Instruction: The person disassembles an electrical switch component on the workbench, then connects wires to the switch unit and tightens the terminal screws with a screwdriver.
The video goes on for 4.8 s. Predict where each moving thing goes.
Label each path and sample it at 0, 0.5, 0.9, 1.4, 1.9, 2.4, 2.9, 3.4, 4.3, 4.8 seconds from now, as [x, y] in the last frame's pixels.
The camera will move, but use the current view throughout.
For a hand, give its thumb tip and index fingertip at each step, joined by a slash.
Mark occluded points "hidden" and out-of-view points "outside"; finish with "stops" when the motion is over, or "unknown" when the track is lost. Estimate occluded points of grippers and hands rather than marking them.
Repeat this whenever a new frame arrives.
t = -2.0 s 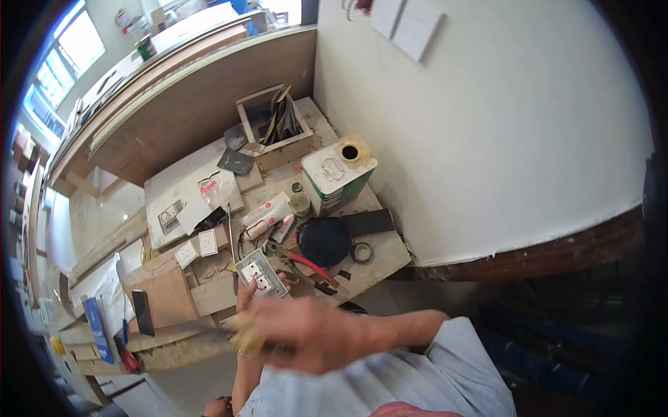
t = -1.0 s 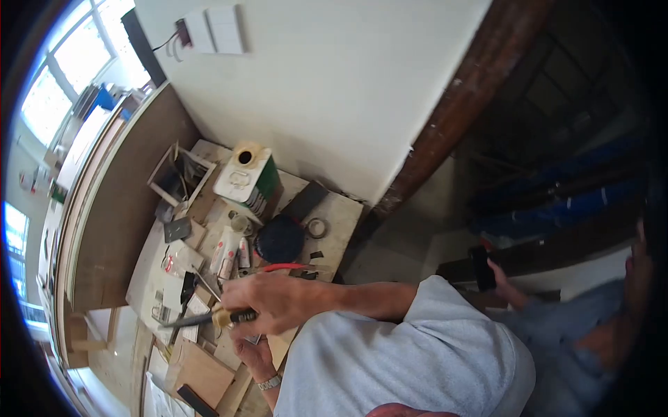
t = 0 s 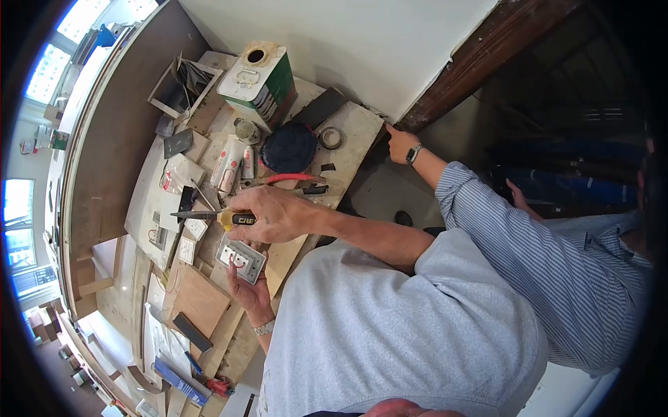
grey and white switch unit: [240, 259] [239, 254] [249, 254] [255, 237] [261, 217] [265, 214] [269, 214] [267, 214] [253, 228] [238, 246]
yellow and black needle-nose pliers: [222, 217] [233, 214] [241, 201] [292, 169] [390, 157] [381, 155] [372, 156] [368, 147] [356, 121] [322, 180]
left hand: [230, 265]/[232, 246] [227, 260]/[230, 241] [238, 259]/[241, 239] [245, 240]/[245, 223] [249, 220]/[252, 205] [253, 216]/[255, 201] [259, 213]/[254, 199] [258, 215]/[252, 200] [244, 232]/[238, 217] [235, 250]/[228, 235]
right hand: [233, 239]/[244, 219] [242, 235]/[248, 218] [249, 224]/[255, 208] [301, 187]/[305, 170] [379, 153]/[381, 148] [373, 158]/[374, 148] [361, 160]/[364, 151] [364, 142]/[362, 135] [364, 126]/[363, 95] [314, 188]/[311, 176]

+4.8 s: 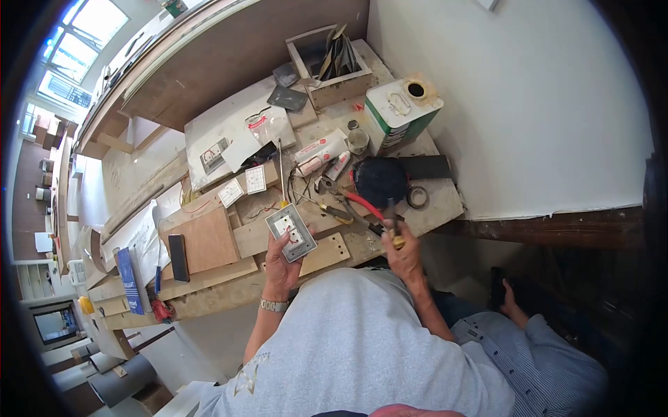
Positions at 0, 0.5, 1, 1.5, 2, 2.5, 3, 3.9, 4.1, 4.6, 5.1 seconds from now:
grey and white switch unit: [290, 232] [273, 232] [276, 239] [282, 239] [291, 233] [318, 231] [320, 232] [305, 229] [310, 226] [301, 229] [294, 227]
yellow and black needle-nose pliers: [396, 231] [329, 247] [360, 232] [403, 226] [463, 250] [446, 239] [455, 230] [478, 206] [476, 164] [481, 142] [386, 177]
left hand: [288, 236]/[286, 216] [270, 234]/[273, 216] [269, 240]/[274, 224] [273, 238]/[281, 222] [285, 233]/[290, 215] [312, 232]/[313, 212] [313, 231]/[319, 214] [298, 229]/[301, 213] [303, 227]/[304, 210] [291, 229]/[295, 214] [284, 230]/[287, 212]
right hand: [386, 234]/[389, 221] [344, 250]/[347, 230] [357, 239]/[362, 220] [378, 227]/[386, 215] [439, 238]/[443, 238] [431, 230]/[435, 225] [438, 219]/[446, 214] [457, 213]/[469, 195] [453, 170]/[459, 156] [449, 133]/[444, 123] [347, 187]/[342, 175]

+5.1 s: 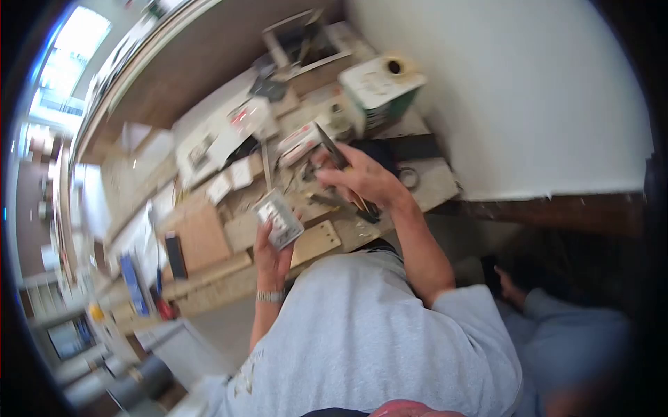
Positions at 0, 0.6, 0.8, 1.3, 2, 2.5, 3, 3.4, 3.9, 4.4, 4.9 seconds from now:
grey and white switch unit: [279, 219] [254, 217] [252, 217] [256, 220] [252, 221] [250, 222] [239, 227] [231, 238] [223, 235] [218, 238] [218, 242]
yellow and black needle-nose pliers: [343, 167] [308, 233] [307, 230] [290, 233] [290, 233] [288, 234] [263, 224] stops
long screwdriver with black and yellow handle: [268, 179] [268, 179] [268, 179] [268, 179] [268, 179] [268, 179] [268, 179] [268, 179] [267, 188] [297, 180] [292, 222]
left hand: [268, 223]/[271, 205] [241, 220]/[253, 200] [238, 220]/[253, 200] [250, 221]/[254, 201] [242, 224]/[250, 203] [232, 227]/[250, 204] [221, 236]/[235, 210] [215, 246]/[224, 224] [211, 245]/[217, 219] [209, 246]/[212, 223] [200, 246]/[216, 225]
right hand: [320, 177]/[317, 164] [320, 234]/[322, 222] [320, 229]/[322, 216] [304, 228]/[307, 209] [302, 230]/[306, 211] [315, 234]/[306, 209] [291, 228]/[272, 212] [294, 216]/[281, 201] [264, 230]/[264, 219] [311, 222]/[305, 193] [317, 235]/[308, 217]

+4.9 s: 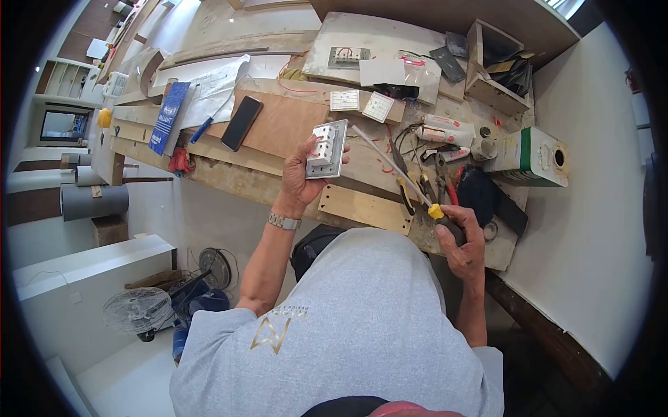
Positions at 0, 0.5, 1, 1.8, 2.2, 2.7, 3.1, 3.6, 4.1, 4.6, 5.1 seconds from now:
grey and white switch unit: [327, 149] [326, 153] [323, 156] [317, 158] stops
long screwdriver with black and yellow handle: [420, 195] [409, 199] [423, 202] [426, 203] [424, 202] [423, 204] [422, 204] [421, 202] [415, 205] [414, 211] [469, 215]
left hand: [308, 137]/[336, 131] [311, 142]/[334, 134] [312, 146]/[329, 134] stops
right hand: [441, 227]/[446, 207] [430, 229]/[434, 209] [451, 232]/[454, 207] [462, 230]/[465, 210] [464, 233]/[465, 211] [461, 227]/[463, 208] [458, 236]/[460, 218] [460, 226]/[463, 209] [448, 227]/[449, 213] [440, 235]/[445, 216] [426, 242]/[432, 222]

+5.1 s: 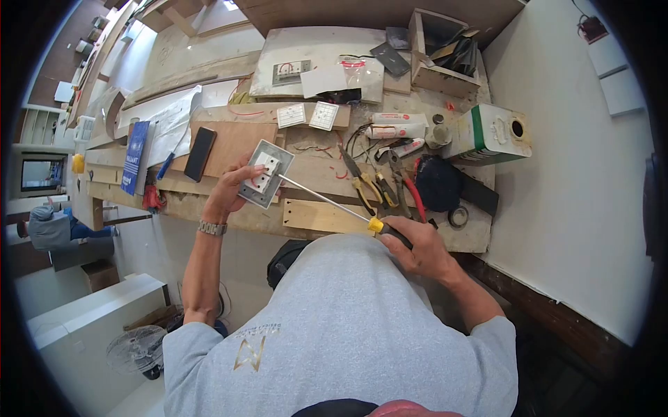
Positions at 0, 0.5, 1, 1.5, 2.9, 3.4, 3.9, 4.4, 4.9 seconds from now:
left hand: [258, 169]/[272, 154] [261, 165]/[276, 154] [266, 166]/[281, 165] [257, 153]/[279, 150] [262, 154]/[283, 149] [262, 155]/[280, 148] [258, 154]/[281, 150] stops
right hand: [382, 241]/[385, 221] [390, 233]/[388, 213] [393, 226]/[391, 213] [378, 236]/[378, 217] [385, 233]/[380, 207] [393, 240]/[390, 213] [397, 231]/[390, 210] [397, 231]/[392, 209] [406, 213]/[396, 214]

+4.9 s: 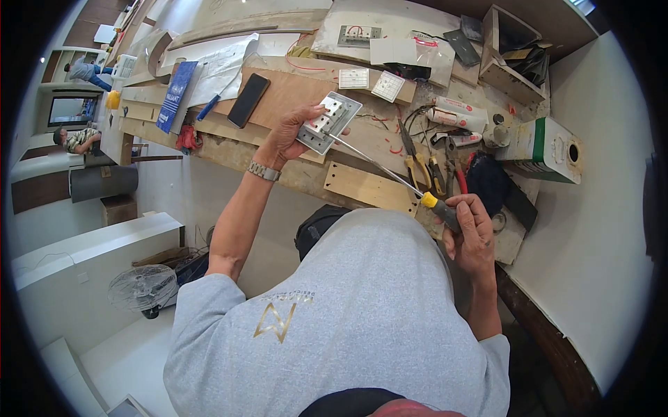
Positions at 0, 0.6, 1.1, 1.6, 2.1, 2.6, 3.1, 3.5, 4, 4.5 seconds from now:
left hand: [319, 107]/[340, 106] [321, 111]/[339, 110] [325, 114]/[340, 110] [323, 123]/[339, 114] [315, 121]/[332, 110] [320, 120]/[336, 113] [322, 120]/[337, 114] [324, 122]/[337, 113] [327, 118]/[342, 107] [331, 114]/[345, 104]
right hand: [461, 205]/[450, 203] [437, 228]/[446, 206] [452, 223]/[455, 201] [458, 220]/[457, 205] [449, 212]/[450, 193] [456, 214]/[456, 198] [455, 219]/[453, 205] [458, 215]/[456, 202] [436, 228]/[442, 213] [433, 226]/[443, 211]

